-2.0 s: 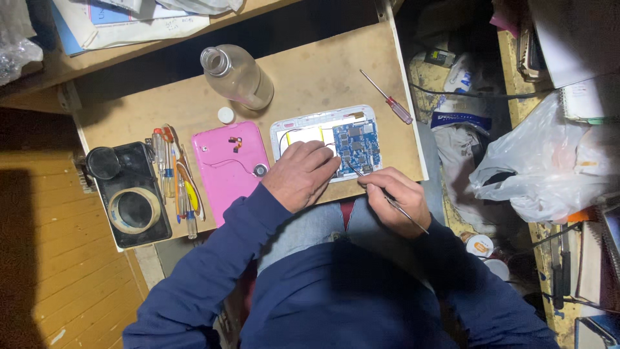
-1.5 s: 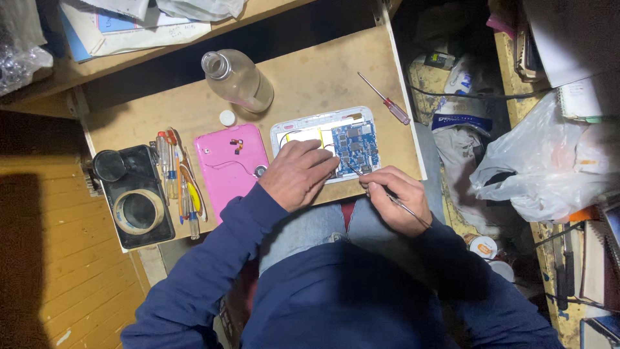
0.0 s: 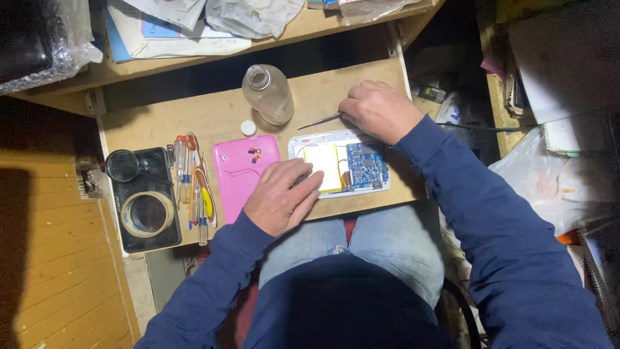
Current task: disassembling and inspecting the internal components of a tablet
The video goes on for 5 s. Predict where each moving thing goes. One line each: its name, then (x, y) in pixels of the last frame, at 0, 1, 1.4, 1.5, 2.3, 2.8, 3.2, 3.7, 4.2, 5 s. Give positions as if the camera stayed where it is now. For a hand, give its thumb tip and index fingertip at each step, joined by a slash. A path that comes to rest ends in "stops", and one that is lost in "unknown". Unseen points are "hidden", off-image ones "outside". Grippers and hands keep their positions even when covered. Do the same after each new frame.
blue circuit board: (367, 166) (367, 166) (367, 166) (367, 166) (368, 165) (366, 165) (365, 161) (367, 157) (366, 154) (327, 168)
left hand: (317, 196)/(325, 176) (336, 186)/(334, 163) (359, 204)/(342, 144) (357, 205)/(340, 144) (360, 190)/(351, 144) (357, 166)/(355, 141) (352, 149)/(354, 139) (351, 139)/(356, 140) (333, 136)/(344, 125) (286, 151)/(319, 147)
right hand: (344, 113)/(351, 112) (384, 157)/(382, 148) (372, 191)/(378, 147) (372, 193)/(376, 146) (371, 189)/(371, 136) (383, 138)/(374, 134) (381, 133)/(372, 128) (385, 129)/(378, 126) (371, 143)/(370, 141) (340, 171)/(340, 167)

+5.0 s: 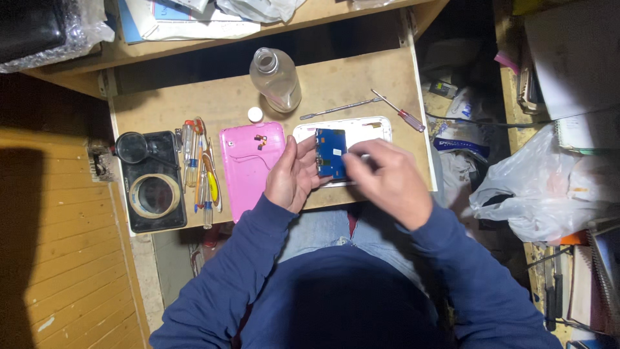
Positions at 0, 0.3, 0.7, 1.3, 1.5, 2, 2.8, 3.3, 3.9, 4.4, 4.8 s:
blue circuit board: (331, 155) (329, 156) (320, 157) (318, 158) (318, 158) (321, 158) stops
small screwdriver with red and clear handle: (401, 112) (401, 112) (401, 112) (401, 112) (401, 112) (401, 112) (401, 112) (393, 104) (367, 164) (323, 144) (353, 143)
left hand: (291, 137)/(324, 135) (308, 146)/(321, 137) (297, 152)/(307, 141) (295, 153)/(304, 143) (294, 153)/(303, 144) (299, 154)/(307, 142) (299, 158)/(304, 145) (298, 158)/(305, 144) (302, 152)/(309, 138) stops
right hand: (344, 158)/(344, 154) (355, 167)/(355, 160) (341, 173)/(338, 163) (339, 176)/(337, 164) (339, 177)/(337, 164) (322, 179)/(309, 164) (361, 149)/(360, 139) (393, 105)/(394, 96) (369, 156)/(358, 150) (324, 172)/(322, 151) (352, 143)/(355, 130)

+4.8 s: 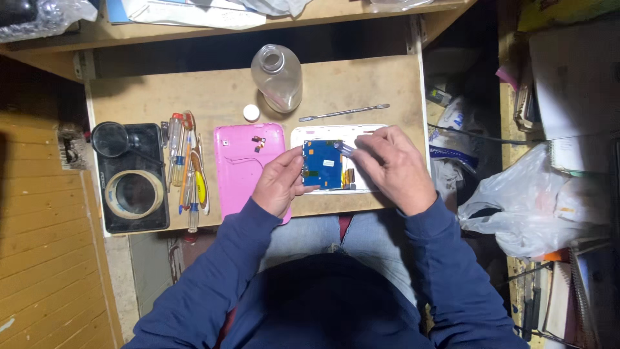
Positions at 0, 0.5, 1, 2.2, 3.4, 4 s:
small screwdriver with red and clear handle: (358, 156) (379, 173) (346, 192) (344, 189) (345, 190) (450, 153)
right hand: (354, 152)/(358, 140) (358, 170)/(361, 167) (331, 188)/(326, 184) (329, 186)/(324, 182) (330, 186)/(325, 184) (434, 147)/(440, 151)

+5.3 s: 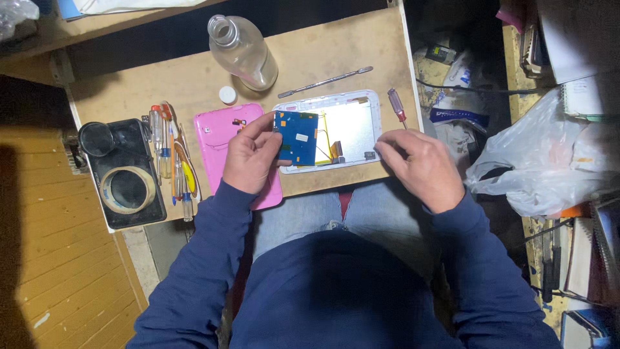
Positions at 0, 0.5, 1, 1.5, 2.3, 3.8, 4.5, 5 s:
blue circuit board: (294, 139) (297, 135) (296, 133) (297, 136) (300, 136) (351, 129) (361, 132) (361, 133)
left hand: (281, 137)/(279, 114) (284, 139)/(280, 113) (281, 138)/(275, 109) (280, 132)/(275, 104) (284, 131)/(281, 105) (334, 112)/(346, 98) (344, 113)/(352, 105) (350, 119)/(351, 107)
right hand: (381, 143)/(379, 140) (375, 161)/(374, 149) (371, 161)/(370, 154) (366, 159)/(365, 148) (315, 163)/(313, 149) (352, 163)/(353, 158) (374, 157)/(370, 165) (377, 155)/(377, 167)

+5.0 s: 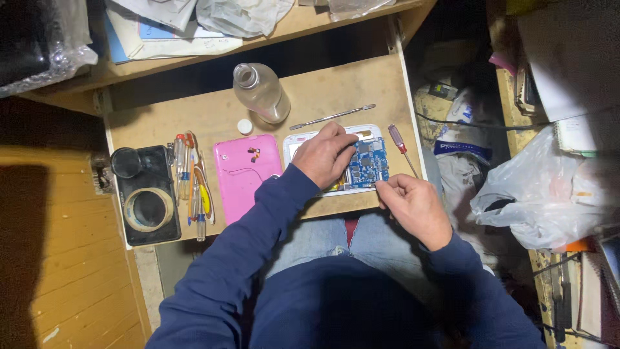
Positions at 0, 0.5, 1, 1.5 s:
left hand: (355, 150)/(357, 140) (367, 195)/(357, 143) stops

